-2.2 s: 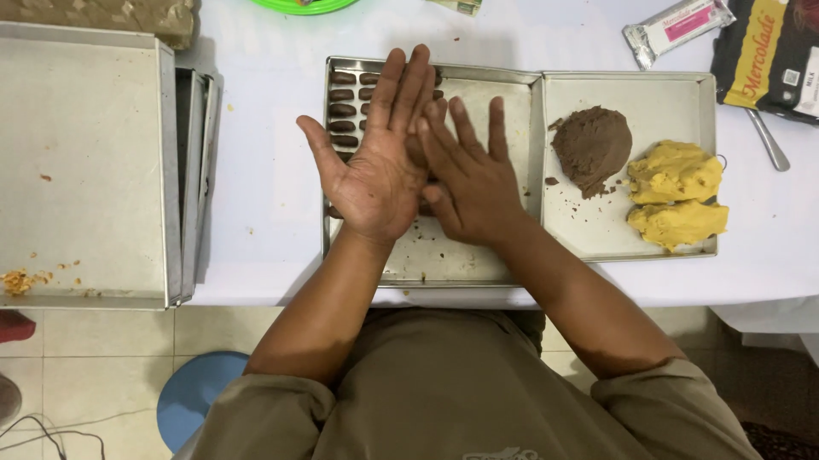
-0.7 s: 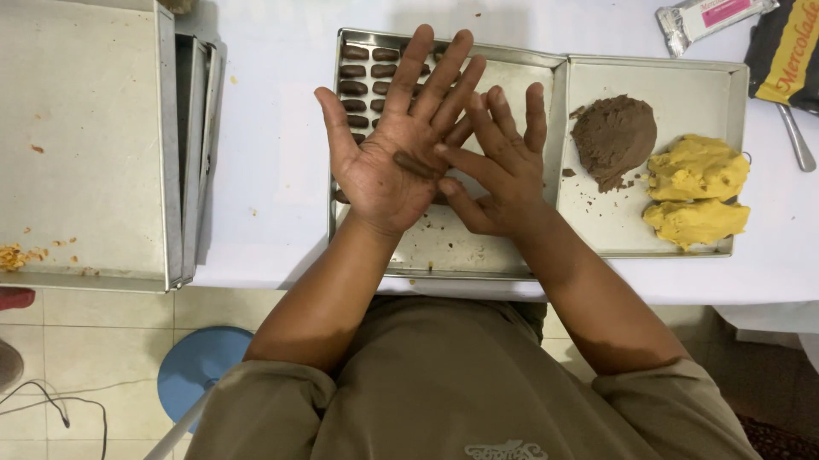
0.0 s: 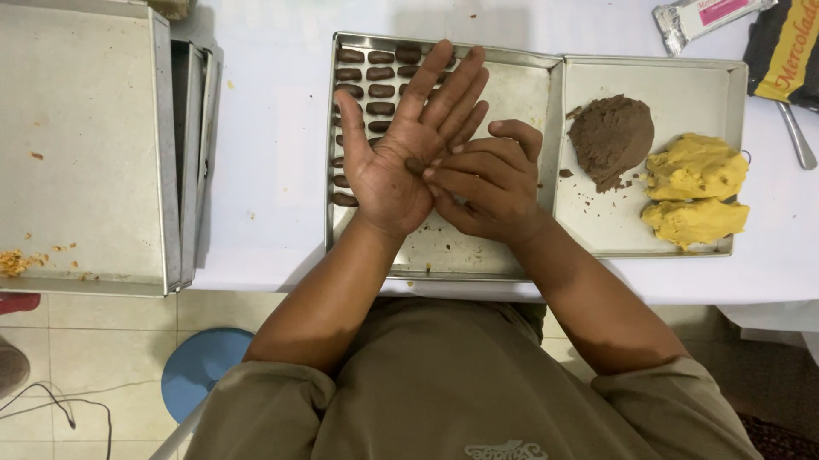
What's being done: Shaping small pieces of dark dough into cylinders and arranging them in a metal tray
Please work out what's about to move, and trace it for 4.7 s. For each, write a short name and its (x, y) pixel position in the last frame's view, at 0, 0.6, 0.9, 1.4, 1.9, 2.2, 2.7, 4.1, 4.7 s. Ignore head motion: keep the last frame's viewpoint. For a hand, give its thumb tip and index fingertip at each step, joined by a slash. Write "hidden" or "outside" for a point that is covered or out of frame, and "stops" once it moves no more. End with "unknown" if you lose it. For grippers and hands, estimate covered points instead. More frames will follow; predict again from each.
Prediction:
small dark dough cylinder: (417, 166) (429, 162) (418, 159) (434, 175) (445, 181) (440, 180) (438, 170) (420, 157) (439, 186)
left hand: (339, 98)/(446, 46) (331, 93)/(433, 44) (328, 95)/(431, 50) (371, 87)/(482, 80) (395, 87)/(503, 86) (389, 84)/(501, 85) (384, 85)/(492, 77) (339, 93)/(447, 52) (357, 91)/(470, 62)
right hand: (431, 173)/(430, 176) (465, 161)/(464, 154) (567, 157)/(569, 144) (515, 180)/(531, 166) (440, 195)/(443, 161) (434, 194)/(438, 161) (429, 180)/(441, 151) (441, 194)/(438, 158) (435, 187)/(440, 174)

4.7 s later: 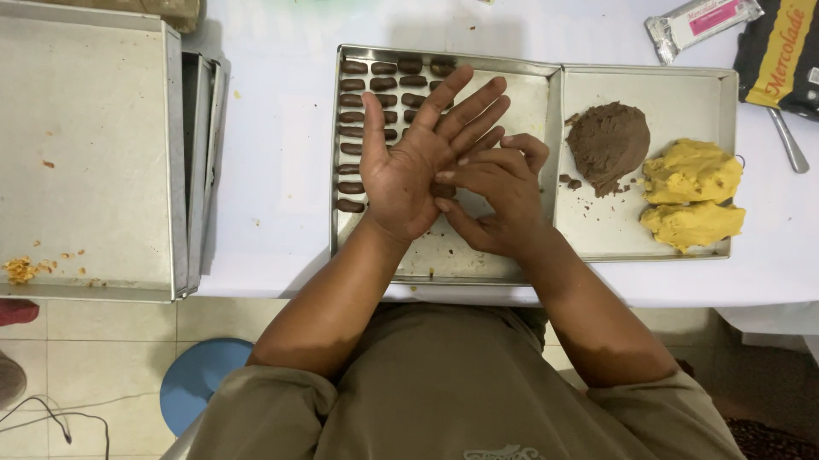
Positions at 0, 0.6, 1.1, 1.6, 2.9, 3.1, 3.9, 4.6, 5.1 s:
small dark dough cylinder: (443, 190) (435, 178) (429, 174) (431, 169) (430, 169) (427, 170) (414, 158) (428, 170) (438, 179)
left hand: (362, 98)/(471, 70) (343, 101)/(450, 61) (338, 105)/(439, 58) (326, 104)/(432, 54) (319, 105)/(426, 50) (321, 103)/(426, 51) (283, 104)/(380, 30) (340, 97)/(450, 56) (352, 92)/(461, 59)
right hand: (438, 192)/(444, 178) (444, 190)/(436, 159) (441, 197)/(432, 155) (455, 193)/(446, 138) (439, 209)/(428, 157) (439, 207)/(424, 162) (447, 203)/(425, 158) (435, 202)/(424, 157) (442, 183)/(436, 169)

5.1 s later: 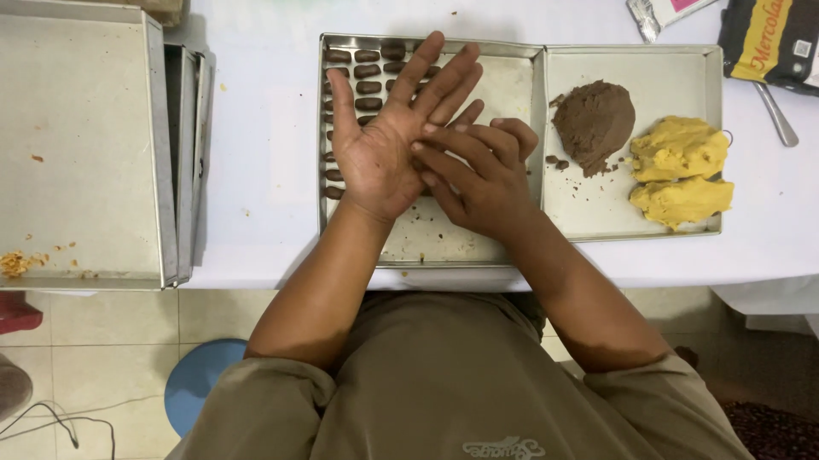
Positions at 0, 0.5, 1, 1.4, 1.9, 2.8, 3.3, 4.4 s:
small dark dough cylinder: (420, 158) (481, 107) (479, 105) (451, 68) (450, 60) (452, 52) stops
left hand: (331, 73)/(438, 37) (283, 74)/(384, 17) unknown
right hand: (425, 163)/(418, 149) (477, 119)/(491, 101) (469, 113)/(476, 98) (446, 68)/(453, 46) (449, 58)/(447, 50) (437, 79)/(422, 58) (471, 79)/(455, 52) (561, 174)/(566, 150)

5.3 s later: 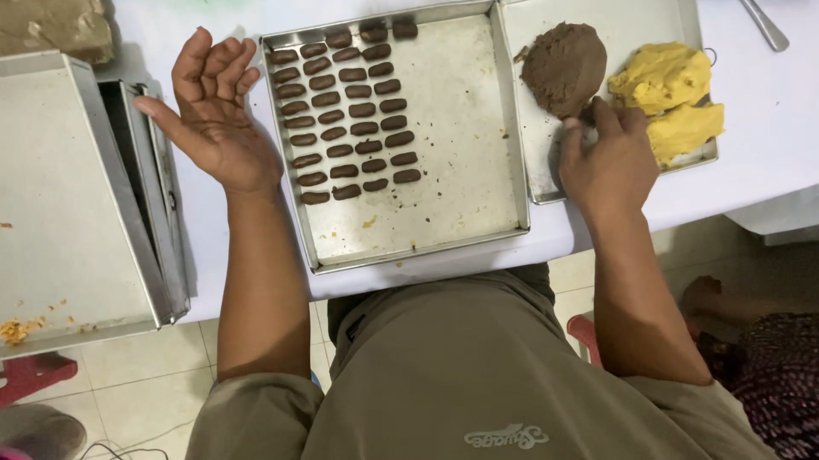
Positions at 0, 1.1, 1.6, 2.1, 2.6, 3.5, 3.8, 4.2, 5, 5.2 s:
small dark dough lump: hidden (582, 127) (580, 127) (563, 128) (575, 134) (582, 131) (574, 131) (569, 138) (564, 131) (562, 131)
left hand: (144, 110)/(205, 38) (150, 109)/(216, 36) (155, 109)/(224, 37) (155, 100)/(227, 31) (154, 102)/(227, 33) (153, 109)/(221, 39) (153, 104)/(223, 37) (156, 105)/(226, 36) (153, 104)/(222, 38) (161, 97)/(224, 38)
right hand: (574, 123)/(593, 103) (570, 128)/(586, 110) (561, 116)/(580, 117) (570, 141)/(568, 127) (571, 138)/(579, 125) (577, 136)/(599, 128) (547, 135)/(576, 107) (557, 130)/(557, 125) (580, 131)/(584, 120) (559, 138)/(574, 118)

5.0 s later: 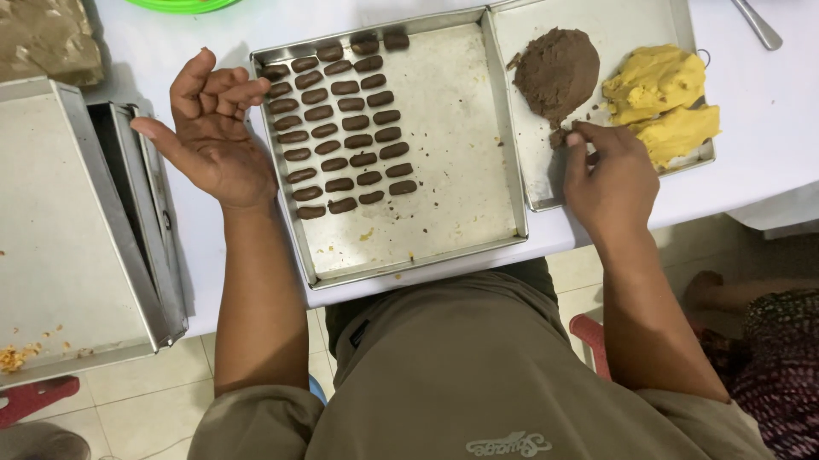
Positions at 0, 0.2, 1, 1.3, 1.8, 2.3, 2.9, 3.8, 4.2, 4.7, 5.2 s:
small dark dough lump: (559, 138) (557, 137) (563, 125) (571, 127) (585, 136) (571, 140) (455, 144) hidden hidden hidden (351, 129)
left hand: (143, 130)/(210, 60) (150, 123)/(212, 59) (148, 127)/(214, 61) (148, 127)/(216, 62) (151, 125)/(220, 59) (150, 128)/(217, 64) (267, 102)/(328, 67) (285, 80)/(332, 92) (258, 98)/(327, 111) (234, 113)/(303, 104) (235, 129)/(295, 54)
right hand: (576, 138)/(579, 126) (555, 145)/(569, 125) (552, 122)/(572, 121) (567, 125)/(584, 124) (591, 145)/(584, 135) (576, 145)/(575, 136) (451, 158)/(448, 135) (394, 180)/(384, 168) (389, 189)/(395, 175) (386, 184)/(395, 166) (381, 205)/(345, 149)

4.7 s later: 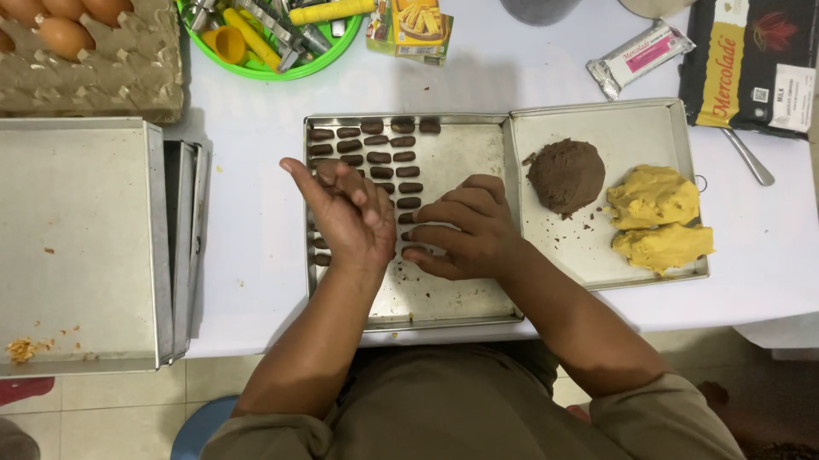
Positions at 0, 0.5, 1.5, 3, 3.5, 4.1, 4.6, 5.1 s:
small dark dough lump: hidden (381, 200) hidden hidden hidden hidden (386, 219) hidden
left hand: (286, 169)/(344, 171) (285, 184)/(349, 136) (318, 160)/(398, 118) (300, 167)/(386, 103) (329, 159)/(424, 117) (296, 161)/(374, 102) (290, 172)/(376, 103) (292, 167)/(377, 103)
right hand: (402, 251)/(413, 236) (395, 268)/(373, 215) (400, 289)/(375, 241) (408, 251)/(393, 188) (410, 278)/(384, 222) (409, 295)/(377, 250) (414, 275)/(390, 211) (408, 279)/(380, 234)

